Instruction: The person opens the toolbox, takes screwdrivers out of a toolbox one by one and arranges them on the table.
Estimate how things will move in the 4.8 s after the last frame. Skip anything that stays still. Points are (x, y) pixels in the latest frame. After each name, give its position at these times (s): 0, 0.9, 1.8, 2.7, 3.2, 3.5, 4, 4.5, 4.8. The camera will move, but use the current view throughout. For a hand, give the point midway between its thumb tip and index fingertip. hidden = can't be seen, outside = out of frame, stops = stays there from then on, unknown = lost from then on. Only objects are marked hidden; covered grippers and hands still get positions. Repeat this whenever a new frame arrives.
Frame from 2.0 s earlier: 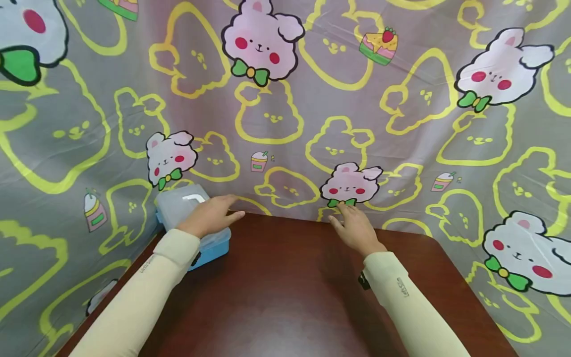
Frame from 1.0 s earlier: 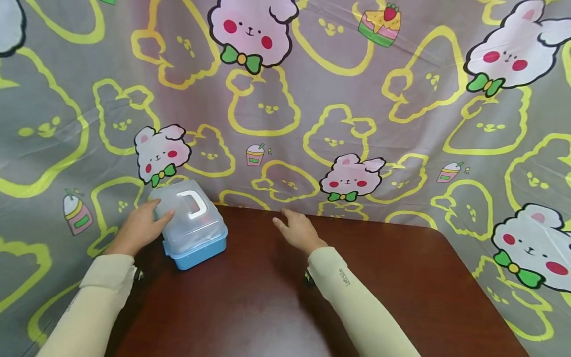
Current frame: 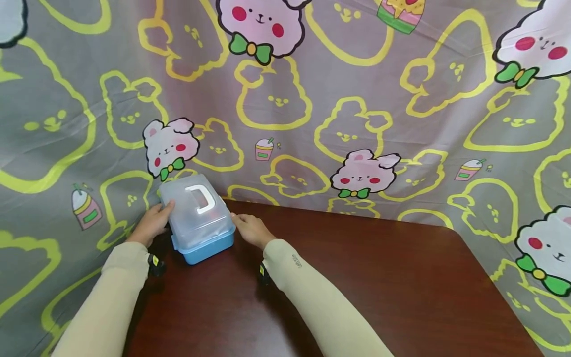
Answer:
blue toolbox with clear lid: (199, 221) (199, 221) (207, 225) (222, 227) (230, 231) (234, 234) (242, 238) (250, 242) (256, 246)
left hand: (167, 203) (173, 203) (182, 205) (199, 207) (208, 209) (213, 210) (224, 213) (232, 217) (239, 219)
right hand: (231, 215) (227, 218) (234, 225) (248, 234) (256, 240) (260, 245) (267, 252) (275, 262) (280, 268)

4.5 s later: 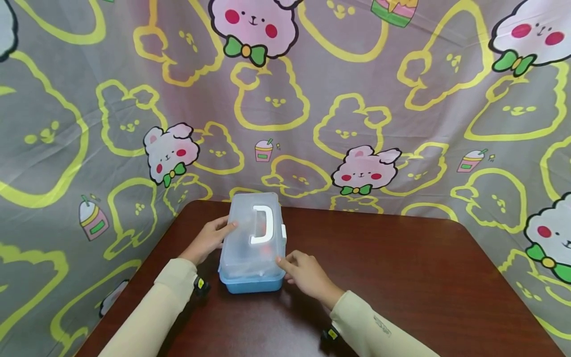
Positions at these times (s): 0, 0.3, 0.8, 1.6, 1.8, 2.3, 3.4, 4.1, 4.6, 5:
blue toolbox with clear lid: (253, 244) (259, 248) (266, 252) (272, 259) stops
left hand: (235, 219) (241, 221) (248, 224) (255, 229) (255, 229) (256, 229) (255, 231) (296, 268) (305, 290) (302, 302)
right hand: (279, 262) (284, 268) (292, 274) (299, 284) (299, 284) (300, 285) (310, 276) (308, 249) stops

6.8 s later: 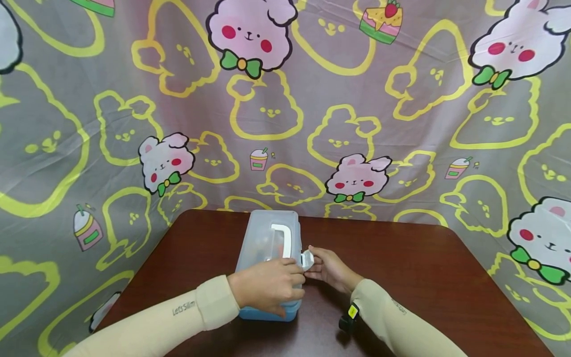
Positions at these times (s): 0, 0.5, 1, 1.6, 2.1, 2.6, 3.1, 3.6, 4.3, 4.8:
left hand: (291, 308) (292, 305) (289, 298) (280, 289) (285, 283) (280, 282) (278, 278) (283, 256) (256, 237) (239, 235)
right hand: (305, 253) (311, 258) (310, 261) (311, 263) (310, 265) (305, 267) stops

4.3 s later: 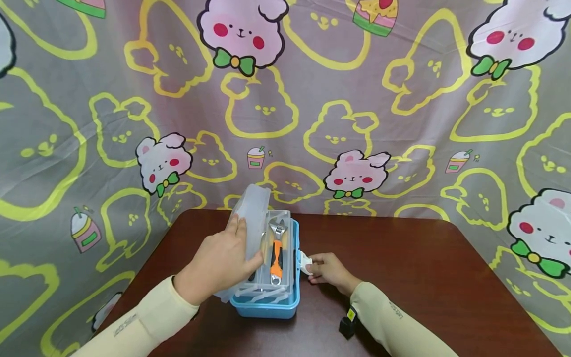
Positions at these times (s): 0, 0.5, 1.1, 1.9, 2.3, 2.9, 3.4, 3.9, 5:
blue toolbox with clear lid: (264, 261) (261, 261) (258, 260) (254, 261) (251, 261) (248, 261) (247, 261) (245, 261) (242, 265)
left hand: (252, 236) (234, 234) (216, 233) (201, 237) (187, 240) (179, 244) (175, 248) (171, 253) unknown

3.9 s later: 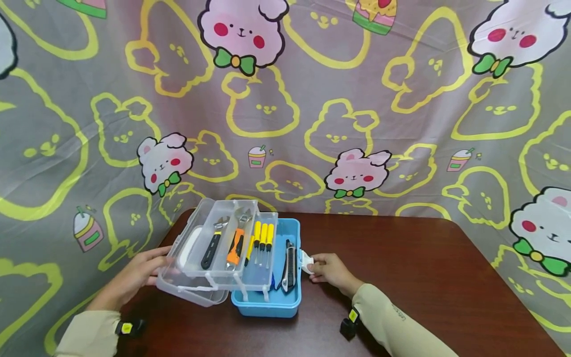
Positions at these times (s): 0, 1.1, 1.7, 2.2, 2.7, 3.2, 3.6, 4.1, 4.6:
right hand: (306, 265) (306, 265) (306, 264) (306, 264) (306, 265) (308, 263) (311, 260) (315, 254) (315, 248)

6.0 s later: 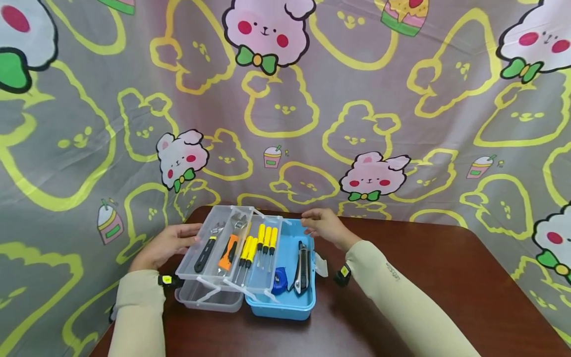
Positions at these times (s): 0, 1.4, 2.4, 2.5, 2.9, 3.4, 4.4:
right hand: (300, 220) (267, 215) (254, 232) (254, 232) (256, 234) (255, 235) (256, 215)

